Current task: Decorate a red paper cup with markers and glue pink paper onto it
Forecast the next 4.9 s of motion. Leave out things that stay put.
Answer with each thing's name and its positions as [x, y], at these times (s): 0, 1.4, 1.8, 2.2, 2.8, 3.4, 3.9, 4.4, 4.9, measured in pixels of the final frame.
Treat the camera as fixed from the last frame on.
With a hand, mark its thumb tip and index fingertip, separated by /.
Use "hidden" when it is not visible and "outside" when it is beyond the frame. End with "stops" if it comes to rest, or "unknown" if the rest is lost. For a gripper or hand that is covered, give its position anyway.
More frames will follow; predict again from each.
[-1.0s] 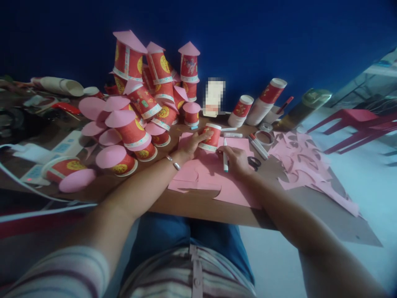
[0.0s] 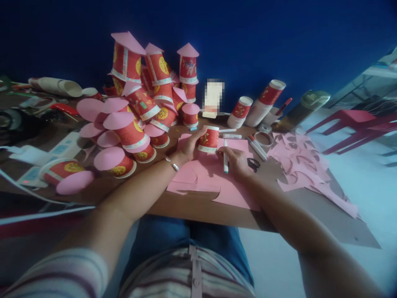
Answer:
red paper cup: [210, 140] [211, 138] [214, 141] stops
white marker with green end: [226, 158] [244, 152] [248, 146] [242, 155] [237, 159] [233, 157] [240, 158] [243, 155] [243, 155]
left hand: [206, 127]/[206, 131] [215, 143]/[218, 135] [218, 145]/[219, 139] [221, 148]/[219, 140] [223, 151]/[218, 139] [222, 152]/[219, 138] [222, 151]/[218, 143] [218, 149]/[219, 144] [217, 148]/[221, 143]
right hand: [219, 154]/[217, 155] [233, 143]/[234, 142] [233, 140]/[235, 140] [227, 147]/[225, 149] [226, 150]/[222, 151] [224, 151]/[222, 151] [229, 148]/[228, 150] [231, 146]/[230, 148] [231, 147]/[231, 149]

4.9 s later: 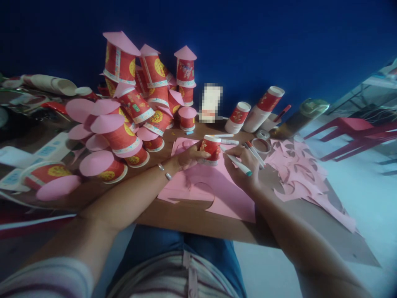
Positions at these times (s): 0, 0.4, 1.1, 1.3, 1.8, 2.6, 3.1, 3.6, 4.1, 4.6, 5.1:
white marker with green end: [239, 164] [236, 168] [240, 168] [239, 167] [236, 169] [229, 174] [226, 174] [226, 174] [232, 170] [234, 173] [228, 174]
left hand: [212, 155]/[217, 149] [212, 155]/[217, 148] [211, 156]/[217, 152] [210, 157]/[217, 152] [210, 156]/[218, 149] [217, 161]/[214, 146] [217, 160]/[213, 146] [215, 158]/[214, 148] [214, 155]/[215, 149] [214, 156]/[215, 148] [217, 159]/[214, 147]
right hand: [227, 155]/[226, 157] [224, 159]/[223, 162] [227, 156]/[225, 158] [227, 156]/[224, 158] [223, 159]/[222, 163] [221, 164]/[214, 162] [219, 164]/[213, 164] [218, 165]/[214, 165] [224, 161]/[219, 162] [224, 162]/[220, 164] [220, 165]/[213, 163]

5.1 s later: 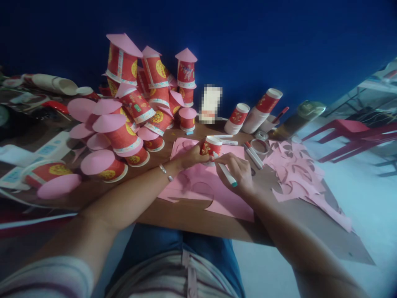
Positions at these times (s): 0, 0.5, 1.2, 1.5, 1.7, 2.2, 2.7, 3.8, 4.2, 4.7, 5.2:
white marker with green end: [227, 174] [232, 169] [235, 171] [234, 170] [233, 169] [231, 172] [237, 170] [229, 158] [226, 159] [227, 159] [237, 169]
left hand: [217, 159]/[214, 147] [215, 158]/[216, 149] [214, 160]/[213, 150] [215, 160]/[214, 149] [214, 160]/[215, 149] [215, 159]/[214, 150] [211, 154]/[214, 148] [211, 150]/[214, 141] [217, 155]/[218, 149] [212, 151]/[214, 146] [215, 156]/[213, 149]
right hand: [220, 165]/[213, 163] [224, 159]/[221, 161] [225, 159]/[222, 162] [225, 159]/[221, 161] [224, 160]/[220, 162] [222, 162]/[218, 164] [227, 158]/[221, 157] [220, 157]/[219, 144] [216, 160]/[217, 144] [218, 158]/[218, 143] [227, 157]/[226, 159]

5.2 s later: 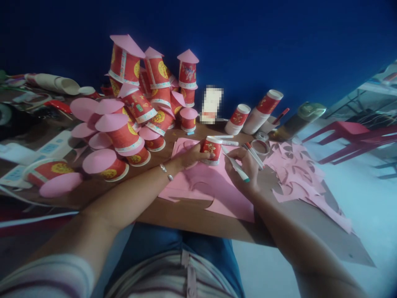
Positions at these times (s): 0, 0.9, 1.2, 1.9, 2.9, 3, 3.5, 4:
right hand: [227, 158]/[227, 159] [222, 161]/[219, 163] [222, 163]/[216, 161] [228, 157]/[225, 160] [229, 157]/[225, 154] [228, 156]/[225, 154] [223, 159]/[225, 162] [222, 162]/[220, 163]

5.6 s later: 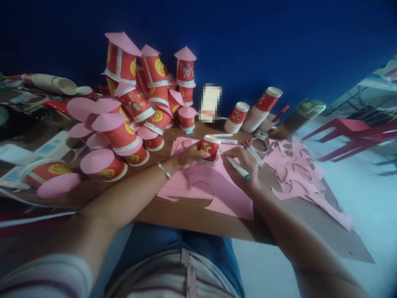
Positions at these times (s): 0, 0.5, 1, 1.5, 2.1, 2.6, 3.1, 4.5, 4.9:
white marker with green end: [238, 167] [240, 167] [241, 166] [241, 166] [240, 166] [240, 166] [239, 172] [227, 175] [227, 173]
right hand: [224, 155]/[223, 158] [226, 155]/[225, 158] [226, 155]/[226, 158] [226, 154]/[226, 158] [223, 156]/[225, 160] [225, 155]/[225, 158] [223, 158]/[223, 163] [216, 164]/[212, 165] [218, 164]/[213, 163]

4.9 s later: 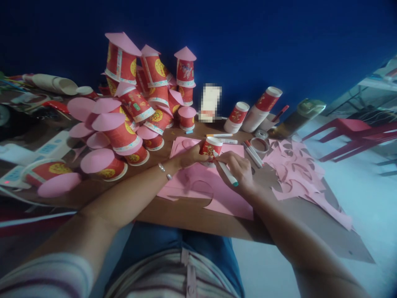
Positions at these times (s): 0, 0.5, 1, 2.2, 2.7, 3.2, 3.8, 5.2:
red paper cup: [212, 149] [211, 148] [210, 148] [212, 159] stops
white marker with green end: [227, 173] [227, 175] [229, 175] [252, 154] [242, 147] [244, 149] [234, 149] [226, 145]
green marker cap: [189, 131] [189, 131] [189, 131] [189, 131] [189, 131] [190, 130] [191, 129] [207, 137]
left hand: [215, 159]/[214, 149] [214, 159]/[214, 148] [214, 156]/[215, 150] [202, 133]/[214, 143] [210, 143]/[208, 145] [192, 135]/[194, 133] [188, 132]/[188, 132] [213, 139]/[207, 146]
right hand: [218, 164]/[213, 163] [217, 163]/[214, 166] [218, 163]/[214, 164] [248, 154]/[245, 149] [235, 145]/[233, 140] [234, 141]/[232, 140] [229, 147]/[227, 146] [227, 145]/[225, 145]

